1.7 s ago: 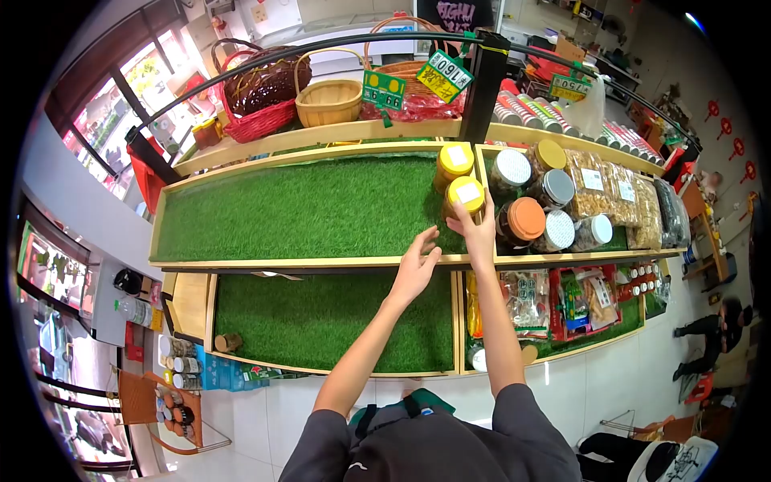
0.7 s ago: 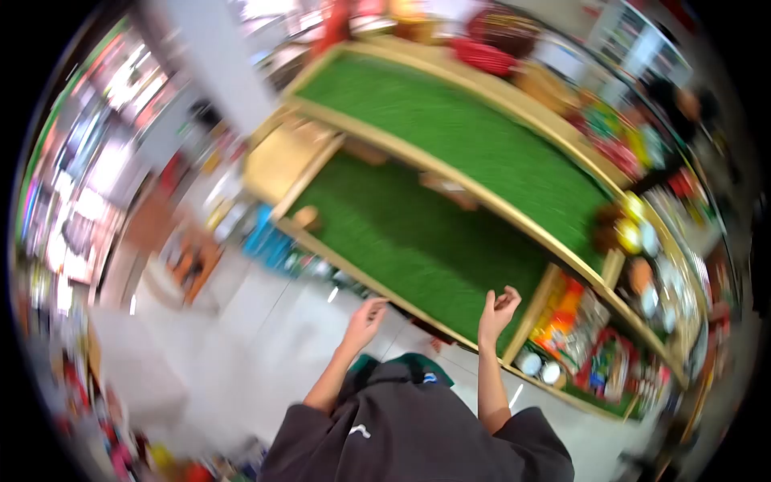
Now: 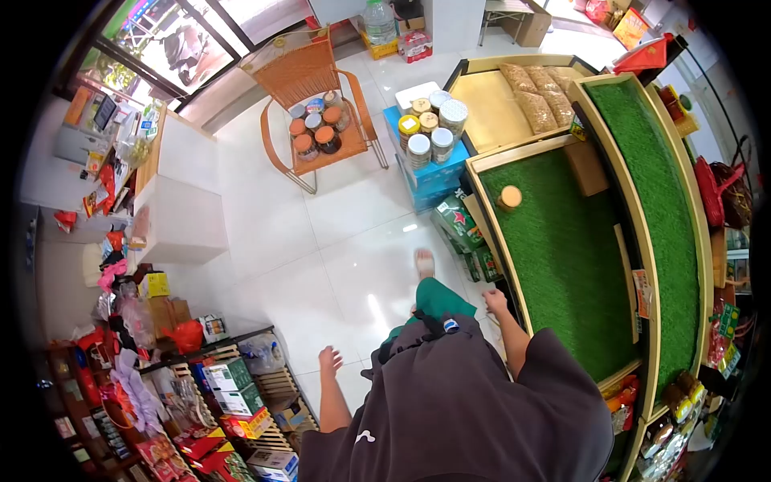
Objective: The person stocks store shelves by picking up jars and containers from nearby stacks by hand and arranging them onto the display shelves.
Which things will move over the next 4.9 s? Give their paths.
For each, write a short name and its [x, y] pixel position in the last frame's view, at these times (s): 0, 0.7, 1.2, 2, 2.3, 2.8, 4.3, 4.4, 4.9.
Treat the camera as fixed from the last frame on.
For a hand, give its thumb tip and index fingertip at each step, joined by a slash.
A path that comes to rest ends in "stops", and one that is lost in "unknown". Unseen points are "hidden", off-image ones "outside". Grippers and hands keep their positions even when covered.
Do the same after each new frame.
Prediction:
yellow-lidded jar: [408, 128] [407, 130] [376, 123] [405, 226] [384, 337] [371, 417] [664, 421] [666, 418] [669, 413]
left hand: [331, 344]/[331, 346] [415, 127]/[401, 123] [387, 123]/[380, 118] [405, 228]/[429, 224] [383, 344]/[404, 348] [369, 424]/[392, 430] [668, 420]/[673, 403] [672, 418]/[675, 400] [673, 413]/[669, 395]
right hand: [481, 293]/[485, 294] [486, 224]/[484, 228] [400, 135]/[409, 140] [413, 249]/[422, 238] [383, 346]/[405, 342] [363, 424]/[380, 414] [667, 429]/[667, 417] [669, 425]/[668, 414] [673, 424]/[669, 410]

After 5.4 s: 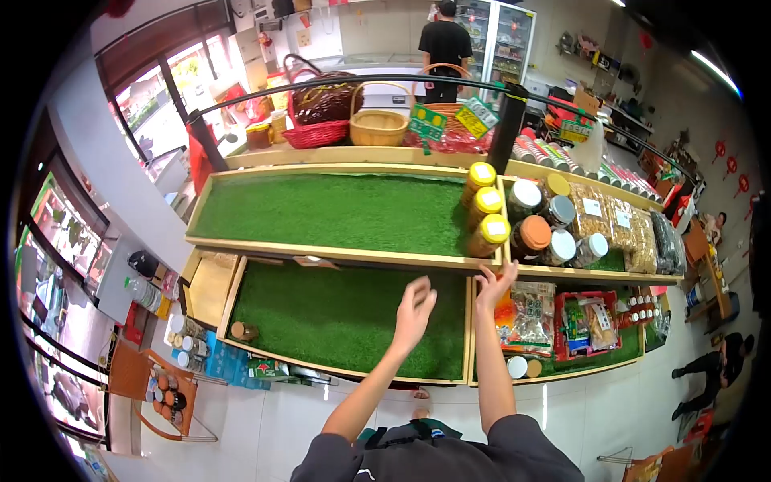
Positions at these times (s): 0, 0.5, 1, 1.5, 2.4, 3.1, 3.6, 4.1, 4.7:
jar with cream paper-covered lid: [171, 337] [171, 337] [171, 337] [171, 337] [170, 336] [176, 338] [165, 344] [149, 347] [164, 381]
left hand: [434, 294]/[426, 279] [257, 475]/[262, 475] [225, 424]/[227, 423] [186, 389]/[190, 390] [172, 343]/[167, 327] [178, 345]/[172, 332] [166, 350]/[162, 337] [145, 351]/[141, 339] [157, 380]/[168, 369]
right hand: [509, 266]/[514, 259] [266, 434]/[274, 422] [284, 378]/[286, 378] [208, 363]/[215, 367] [181, 354]/[198, 355] [181, 355]/[194, 352] [165, 346]/[174, 340] [149, 347]/[160, 343] [157, 384]/[173, 373]

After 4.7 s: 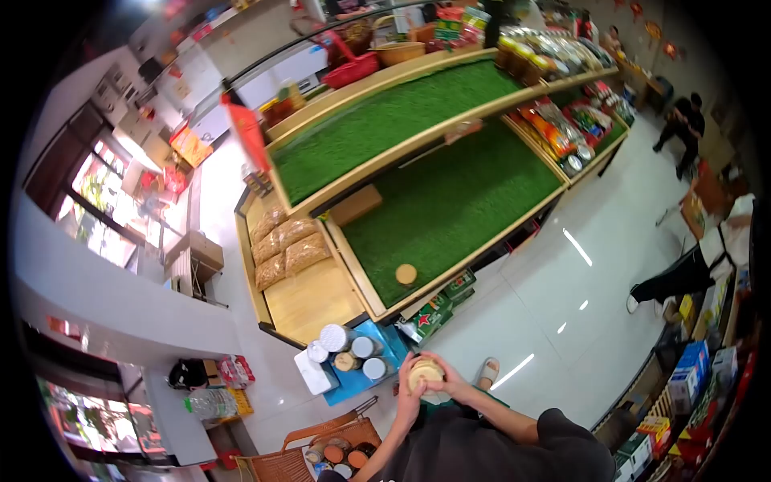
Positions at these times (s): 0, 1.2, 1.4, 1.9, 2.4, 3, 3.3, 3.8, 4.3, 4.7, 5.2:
jar with cream paper-covered lid: [425, 377] [568, 217] [557, 180] [516, 67] [525, 72] stops
left hand: [424, 381]/[412, 360] [565, 223]/[556, 217] [562, 197]/[546, 173] [523, 77]/[509, 68] [531, 81]/[516, 71] [528, 90]/[514, 76] [535, 151]/[520, 139] [537, 344]/[534, 352] [463, 378]/[455, 386] [349, 370]/[343, 377] [347, 359]/[342, 367]
right hand: [426, 388]/[420, 358] [573, 214]/[560, 218] [562, 177]/[550, 182] [555, 92]/[545, 87] [577, 125]/[569, 128] [569, 140]/[561, 146] [547, 148]/[540, 157] [501, 248]/[497, 252] [457, 325]/[453, 320] [406, 320]/[407, 318] [432, 294]/[435, 291]

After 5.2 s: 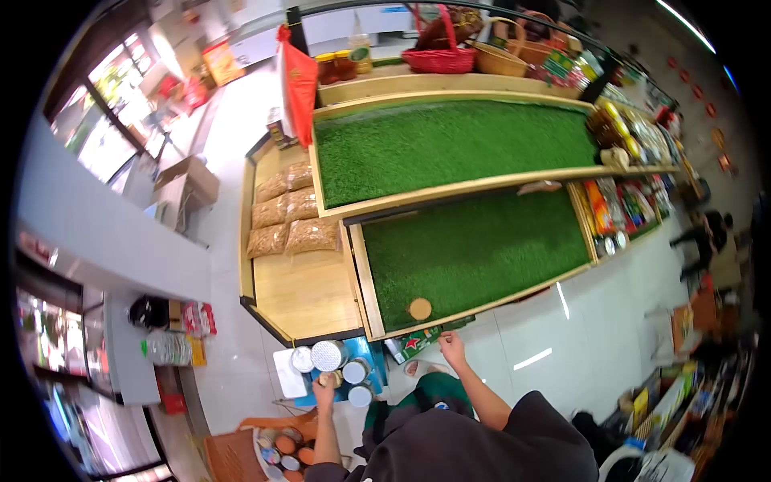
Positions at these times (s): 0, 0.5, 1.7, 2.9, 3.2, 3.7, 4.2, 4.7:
jar with cream paper-covered lid: [328, 380] [331, 381] [448, 465] [604, 344] [607, 298] [614, 157] [597, 136] [599, 135]
left hand: [331, 374]/[322, 376] [333, 374]/[327, 375] [445, 481]/[445, 438] [599, 359]/[599, 333] [602, 314]/[601, 293] [615, 171]/[608, 158] [597, 146]/[593, 136] [600, 147]/[596, 136]
right hand: [439, 338]/[442, 334] [381, 384]/[383, 377] [444, 433]/[434, 423] [609, 344]/[592, 341] [615, 296]/[600, 293] [626, 212]/[628, 199] [614, 164]/[622, 152] [616, 161]/[621, 153]

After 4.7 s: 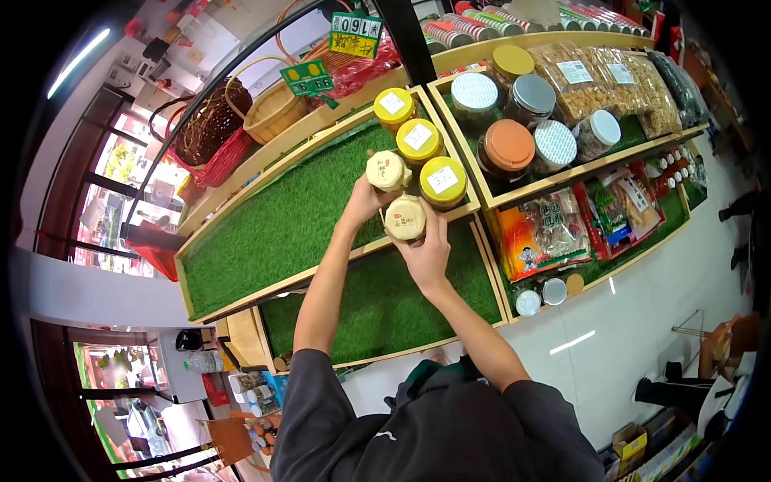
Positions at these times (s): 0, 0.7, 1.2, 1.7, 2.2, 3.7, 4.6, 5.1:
left hand: [399, 192]/[394, 169] [372, 214]/[364, 191] [358, 270]/[353, 254] [346, 320]/[345, 314] [366, 367]/[364, 362] [400, 480]/[402, 479] [329, 474]/[330, 470] [257, 428]/[257, 423]
right hand: [393, 232]/[421, 202] [401, 236]/[422, 204] [395, 227]/[414, 206] [397, 224]/[431, 209] [399, 286]/[432, 263] [410, 407]/[413, 394] [358, 409]/[365, 405] [272, 388]/[282, 388]

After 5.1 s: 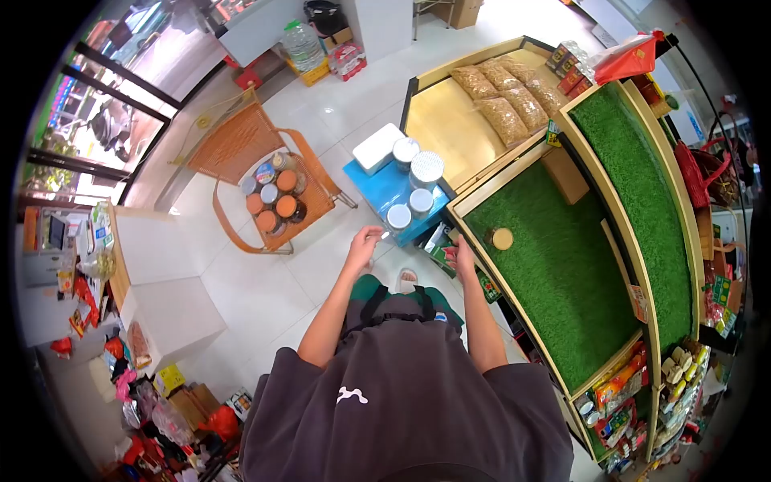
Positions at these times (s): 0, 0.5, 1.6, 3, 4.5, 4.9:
large clear jar with checkered lid: [425, 170] [426, 170] [428, 172] [411, 216] [511, 415] [577, 388]
left hand: [376, 237]/[381, 230] [401, 193]/[405, 190] [393, 168]/[387, 148] [405, 221]/[427, 197] [522, 424]/[528, 410] [588, 398]/[593, 383]
right hand: [459, 235]/[452, 240] [411, 163]/[444, 153] [407, 166]/[446, 161] [388, 205]/[437, 210] [516, 433]/[516, 428] [585, 407]/[582, 400]

